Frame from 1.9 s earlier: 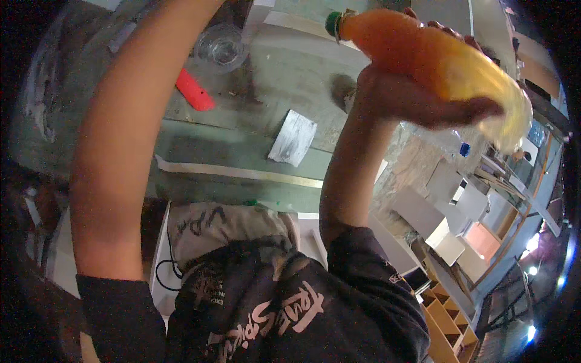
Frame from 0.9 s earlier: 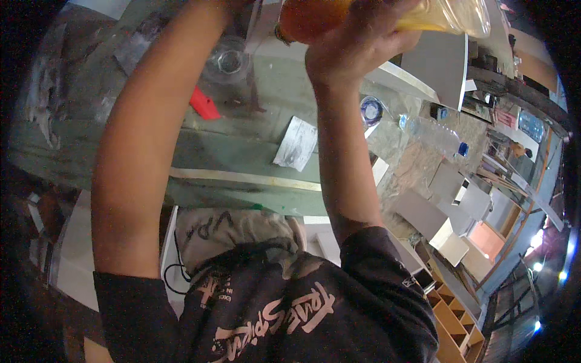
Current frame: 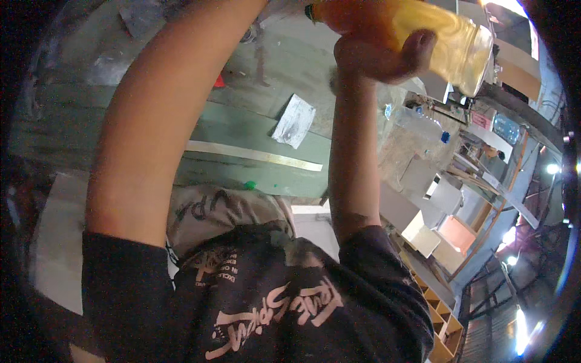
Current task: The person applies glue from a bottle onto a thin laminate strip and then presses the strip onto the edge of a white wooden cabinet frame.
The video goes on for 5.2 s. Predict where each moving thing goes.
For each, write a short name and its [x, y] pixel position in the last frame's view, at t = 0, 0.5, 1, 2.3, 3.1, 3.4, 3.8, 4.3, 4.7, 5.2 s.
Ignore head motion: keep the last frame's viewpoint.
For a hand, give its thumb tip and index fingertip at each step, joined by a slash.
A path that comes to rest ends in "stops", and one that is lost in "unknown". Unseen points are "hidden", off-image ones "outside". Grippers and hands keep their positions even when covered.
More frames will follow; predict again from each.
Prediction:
plastic bottle of amber glue with green cap: [404, 32] [406, 50] outside [463, 108] [410, 19] [427, 39] [432, 56] [406, 10] [437, 52] [411, 19]
right hand: [361, 28]/[363, 12] [394, 63]/[412, 16] outside [491, 123]/[479, 99] [494, 69]/[442, 0] [476, 66]/[447, 14] [452, 76]/[456, 41] [460, 64]/[450, 9] [463, 48]/[463, 42] [356, 15]/outside

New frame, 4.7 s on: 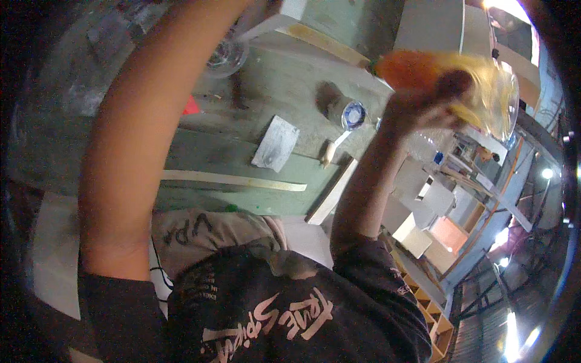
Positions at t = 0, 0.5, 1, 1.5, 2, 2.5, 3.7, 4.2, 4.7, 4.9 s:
plastic bottle of amber glue with green cap: [442, 80] [418, 44] [302, 32] [432, 84] [402, 207] [459, 132] [248, 199] [57, 100] [79, 67] [76, 63]
small stained white rectangular sheet: [275, 143] [275, 143] [275, 143] [275, 143] [275, 143] [275, 143] hidden [280, 142] [399, 62] [328, 29]
left hand: outside outside outside outside [376, 145]/[412, 123] [326, 88]/[341, 25] [251, 242]/[207, 155] unknown
right hand: [475, 83]/[473, 69] [349, 39]/[401, 3] outside [481, 147]/[461, 76] [416, 245]/[421, 192] [480, 141]/[478, 137] [328, 153]/[273, 130] [273, 149]/[311, 138] [381, 80]/[394, 71] [318, 53]/[332, 35]

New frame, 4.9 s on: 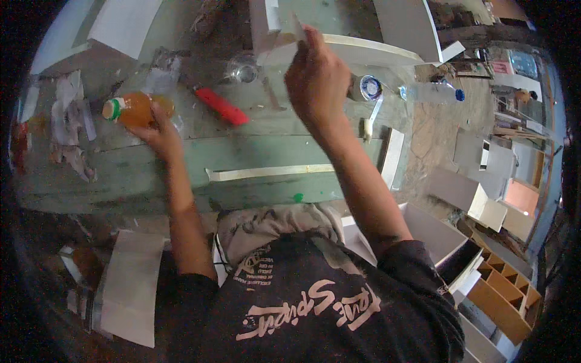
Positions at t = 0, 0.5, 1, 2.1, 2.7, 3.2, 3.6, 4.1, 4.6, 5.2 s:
small stained white rectangular sheet: [298, 27] [284, 27] [295, 37] hidden [328, 107] stops
left hand: [157, 103]/[122, 114] [153, 104]/[119, 117] [150, 104]/[121, 114] [151, 105]/[124, 114] [172, 93]/[127, 100] [276, 202]/[267, 131] [365, 295]/[391, 170] [426, 333]/[458, 153] outside [295, 358]/[307, 243]
right hand: [302, 45]/[305, 30] [286, 45]/[287, 33] [295, 42]/[304, 34] [429, 68]/[435, 63] [336, 114]/[352, 97] [326, 219]/[330, 149] [434, 245]/[423, 140] [389, 181]/[435, 118] [352, 307]/[314, 234] [371, 305]/[310, 223]

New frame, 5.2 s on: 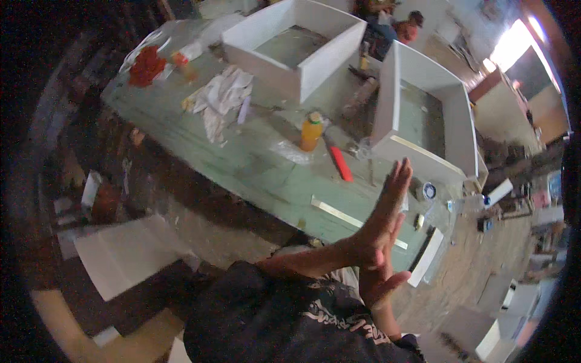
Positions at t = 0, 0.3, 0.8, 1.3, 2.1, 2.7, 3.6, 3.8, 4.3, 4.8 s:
long white edging strip: [146, 45] [146, 45] [146, 45] [146, 45] [146, 45] [146, 45] [83, 82] [69, 83] [70, 95] [93, 107]
left hand: [373, 271]/[410, 175] [351, 300]/[386, 211] [235, 336]/[235, 258] [87, 274]/[85, 235] [101, 150]/[101, 146] [128, 78]/[123, 71] [71, 99]/[71, 97] [61, 91]/[61, 89] [78, 71]/[78, 68] [96, 91]/[92, 91]
right hand: [416, 277]/[389, 221] [395, 296]/[376, 238] [273, 301]/[256, 249] [126, 282]/[120, 269] [129, 118]/[138, 107] [129, 92]/[134, 86] [109, 94]/[111, 89] [99, 102]/[99, 98] [80, 106]/[86, 97] [104, 117]/[107, 122]

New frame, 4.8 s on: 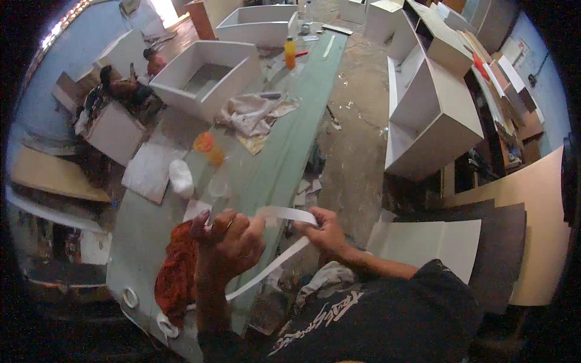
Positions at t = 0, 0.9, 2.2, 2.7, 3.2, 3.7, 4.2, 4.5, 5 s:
long white edging strip: [281, 256] [283, 183] [332, 110] [331, 104] [324, 106] [316, 128] [254, 159] stops
left hand: [251, 231]/[258, 221] [329, 133]/[300, 113] [339, 84]/[327, 86] [337, 80]/[324, 80] [326, 73]/[318, 71] [328, 67]/[320, 63] [338, 71]/[332, 73] [359, 85]/[355, 91] [379, 103]/[377, 108]
right hand: [294, 229]/[300, 226] [337, 103]/[335, 113] [356, 49]/[354, 54] [352, 37]/[352, 41] [344, 34]/[344, 36] [344, 29]/[346, 29] [321, 32]/[319, 29] [312, 34]/[312, 33] [312, 30]/[310, 27]

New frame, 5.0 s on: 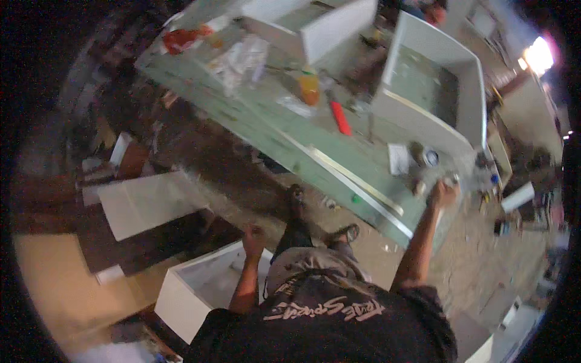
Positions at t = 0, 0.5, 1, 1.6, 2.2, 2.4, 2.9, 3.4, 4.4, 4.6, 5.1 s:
long white edging strip: [300, 150] [300, 150] [300, 150] [300, 150] [300, 150] [300, 150] [300, 150] [172, 56] [156, 53] [158, 50] [168, 54]
large roll of white edging tape: hidden [164, 52] [164, 52] [164, 52] [164, 52] [170, 53] [180, 56] [168, 52] [167, 45] [163, 43] [149, 53]
thin metal cutter blade: [450, 181] [227, 169] [161, 153] hidden hidden hidden hidden [176, 49] [168, 41] [167, 43] [170, 58]
rust-orange cloth: [183, 39] [183, 39] [183, 39] [183, 39] [183, 39] [187, 42] [196, 38] [183, 38] stops
left hand: [262, 232]/[255, 224] [226, 182]/[225, 164] [154, 167]/[150, 165] [124, 125]/[125, 124] [154, 65]/[152, 59] [169, 56]/[169, 54] [180, 58]/[178, 52] [170, 50]/[170, 44] [166, 41]/[171, 43] [161, 40]/[166, 39] [148, 51]/[152, 51]
right hand: [438, 176]/[447, 176] [228, 185]/[232, 154] [158, 162]/[157, 146] [132, 131]/[135, 131] [164, 52]/[169, 47] [172, 44]/[177, 42] [197, 22]/[201, 21] [170, 53]/[172, 54] [161, 45]/[164, 45] [160, 47]/[163, 48] [166, 59]/[168, 60]

